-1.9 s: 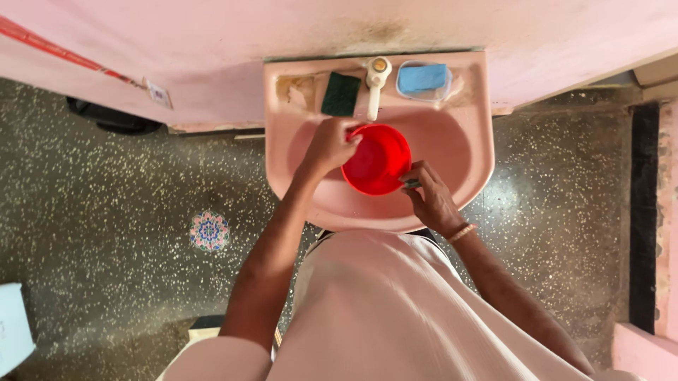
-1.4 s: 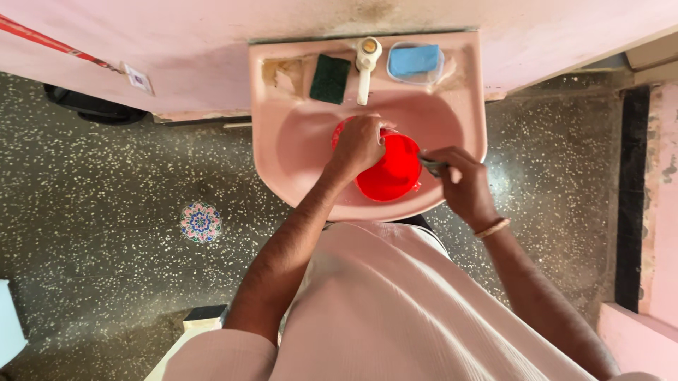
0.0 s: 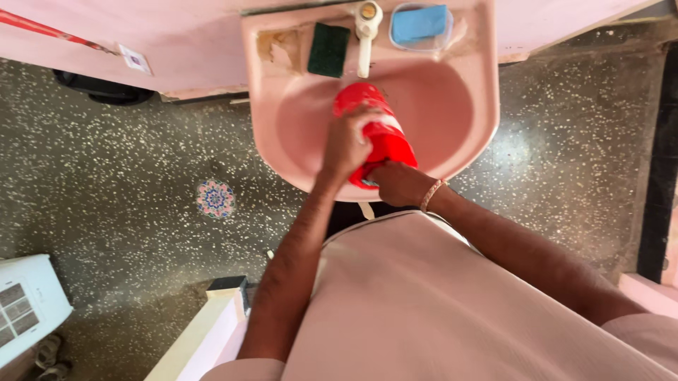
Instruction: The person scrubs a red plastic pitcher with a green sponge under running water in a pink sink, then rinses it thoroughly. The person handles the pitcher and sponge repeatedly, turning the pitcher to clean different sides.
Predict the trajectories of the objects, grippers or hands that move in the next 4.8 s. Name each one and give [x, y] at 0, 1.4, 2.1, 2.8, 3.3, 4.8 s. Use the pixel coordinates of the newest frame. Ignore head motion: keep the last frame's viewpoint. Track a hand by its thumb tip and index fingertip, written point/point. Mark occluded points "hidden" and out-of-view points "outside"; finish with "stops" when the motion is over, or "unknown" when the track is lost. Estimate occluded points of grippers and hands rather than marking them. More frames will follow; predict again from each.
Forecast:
worn green scrub sponge: [371, 178] hidden hidden [367, 177] [356, 173] hidden
left hand: [361, 135]/[382, 111] [364, 124]/[383, 104] [362, 127]/[380, 103] [359, 127]/[376, 105] [350, 126]/[367, 102] [383, 116]/[395, 107]
right hand: [384, 182]/[367, 177] [361, 155]/[360, 153] [352, 152]/[347, 147] [380, 186]/[360, 181] [368, 177]/[351, 172] [364, 153]/[357, 152]

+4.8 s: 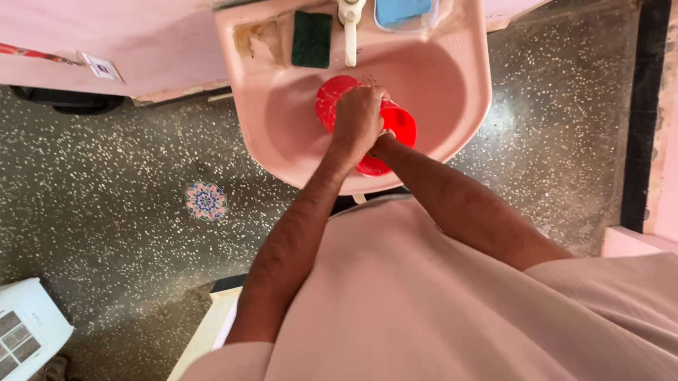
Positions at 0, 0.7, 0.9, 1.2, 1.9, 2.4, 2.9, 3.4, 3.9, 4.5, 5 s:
worn green scrub sponge: hidden [426, 79] [448, 11] [401, 16] [404, 11] [402, 15] [411, 29] [385, 153] [401, 147] [377, 151] [366, 155]
left hand: [373, 108]/[384, 97] [355, 92]/[370, 80] [352, 92]/[364, 79] [350, 92]/[362, 78] [345, 95]/[358, 81] [342, 95]/[353, 78] [345, 91]/[356, 78] [369, 92]/[372, 87] [373, 95]/[378, 93] [382, 86]/[387, 86] [336, 107]/[357, 74]
right hand: [356, 147]/[348, 147] [442, 67]/[429, 54] outside [404, 12]/outside [415, 13]/outside [410, 21]/outside [432, 21]/[422, 9] [400, 153]/[389, 157] [412, 149]/[397, 150] [382, 165]/[371, 153] [382, 159]/[372, 155]

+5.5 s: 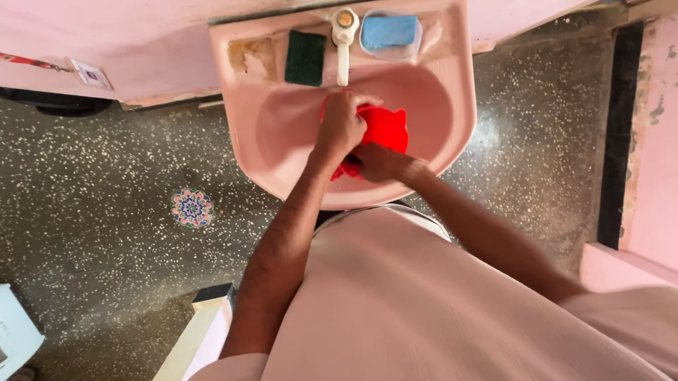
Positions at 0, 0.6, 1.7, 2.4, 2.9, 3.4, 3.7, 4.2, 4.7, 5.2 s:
red plastic pitcher: [370, 132] [355, 137] [361, 133] [363, 142] [381, 145] [378, 129] [374, 129] [379, 131] [370, 125] [373, 126]
worn green scrub sponge: [354, 160] [363, 171] [364, 169] hidden hidden hidden [384, 153] [400, 149] [429, 115] [409, 117]
left hand: [360, 114]/[379, 101] [374, 115]/[384, 118] [376, 115]/[391, 112] [328, 107]/[319, 129] [366, 113]/[352, 129] [370, 117]/[356, 132] [355, 102]/[343, 119] [355, 95]/[343, 113] [330, 104]/[325, 128] [334, 107]/[328, 130]
right hand: [365, 171]/[356, 170] [384, 184]/[369, 184] [365, 183]/[354, 169] [353, 189]/[337, 173] [349, 157]/[338, 150] [349, 144]/[339, 134] [403, 166]/[379, 163] [414, 156]/[399, 154] [423, 118]/[422, 114] [407, 120]/[412, 120]

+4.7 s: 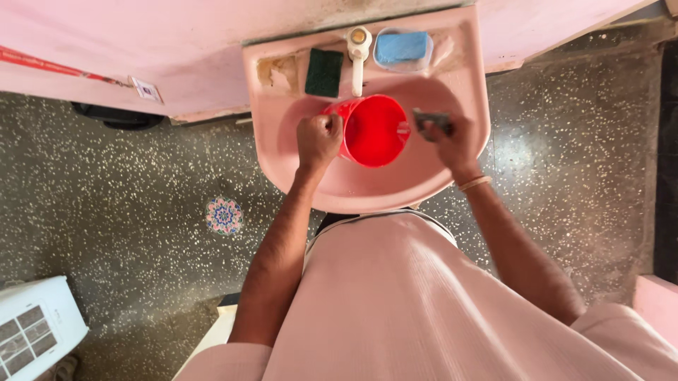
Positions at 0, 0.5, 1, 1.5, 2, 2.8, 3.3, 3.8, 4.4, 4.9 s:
red plastic pitcher: [372, 130] [376, 131] [373, 125] [370, 126] [373, 129] [378, 137] [372, 148] [373, 137] [369, 128] [366, 131]
worn green scrub sponge: [430, 123] [409, 124] [409, 117] [411, 115] [381, 91] [410, 122] [359, 124] [377, 107] [365, 167] [369, 170]
left hand: [335, 111]/[330, 133] [338, 114]/[333, 135] [334, 110]/[332, 132] [330, 113]/[329, 131] [337, 115]/[334, 138] [343, 114]/[340, 134] [345, 117]/[341, 135] [342, 111]/[339, 129] [333, 100]/[335, 118] [329, 106]/[328, 127]
right hand: [425, 125]/[424, 121] [407, 126]/[413, 126] [405, 122]/[409, 118] [409, 109]/[405, 108] [385, 90]/[388, 87] [407, 115]/[414, 116] [374, 124]/[361, 119] [383, 111]/[374, 103] [369, 161]/[367, 159] [373, 162]/[369, 162]

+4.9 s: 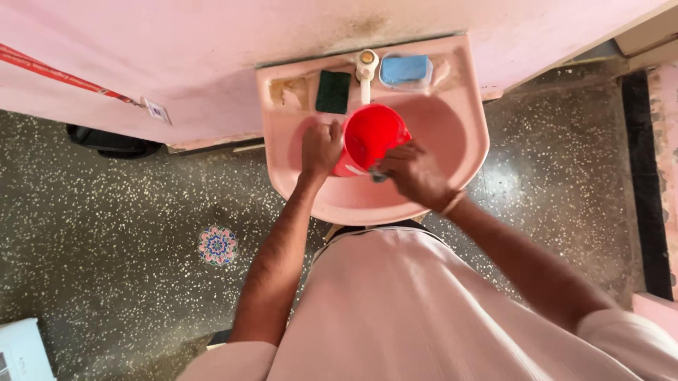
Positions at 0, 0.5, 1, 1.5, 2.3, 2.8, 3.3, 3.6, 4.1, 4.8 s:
red plastic pitcher: [372, 140] [373, 154] [372, 159] [373, 161] [367, 157] [361, 157] [361, 153] [364, 152] [360, 153] [370, 157]
worn green scrub sponge: [379, 173] [405, 171] [397, 186] [379, 193] [370, 193] [364, 193] [354, 201] [350, 192] [345, 180] [361, 197]
left hand: [337, 118]/[335, 138] [341, 135]/[337, 155] [344, 142]/[338, 164] [351, 141]/[343, 163] [347, 154]/[341, 173] [334, 158]/[329, 176] [327, 156]/[326, 173] [333, 155]/[332, 175] [327, 151]/[331, 170] [336, 147]/[331, 168]
right hand: [383, 166]/[379, 165] [413, 165]/[403, 165] [411, 186]/[394, 183] [389, 204]/[386, 203] [380, 191]/[370, 194] [372, 191]/[363, 193] [371, 198]/[357, 202] [341, 169]/[331, 172] [348, 173]/[346, 180] [372, 193]/[359, 196]

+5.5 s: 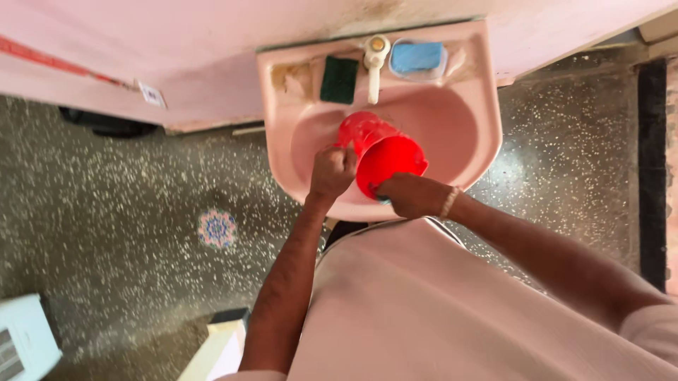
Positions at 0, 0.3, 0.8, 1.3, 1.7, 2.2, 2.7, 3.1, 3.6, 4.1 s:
red plastic pitcher: [382, 155] [384, 150] [394, 153] [398, 152] [403, 150] [376, 153] [370, 146] [367, 148] [370, 146] [399, 160]
worn green scrub sponge: [382, 194] [390, 193] [403, 192] [416, 186] [405, 186] [389, 185] [393, 186] [397, 185] [403, 184] [409, 182]
left hand: [353, 151]/[347, 166] [364, 144]/[356, 165] [376, 142]/[366, 162] [383, 141]/[372, 162] [390, 139]/[377, 158] [387, 116]/[373, 125] [406, 126]/[394, 128] [408, 132]/[393, 134] [408, 133]/[390, 137] [402, 117]/[391, 120]
right hand: [395, 197]/[377, 198] [376, 167]/[368, 167] [413, 190]/[396, 192] [432, 194]/[411, 193] [394, 167]/[378, 166] [400, 193]/[384, 188] [401, 185]/[397, 185] [370, 168]/[364, 162] [370, 168]/[364, 155] [431, 194]/[416, 189]

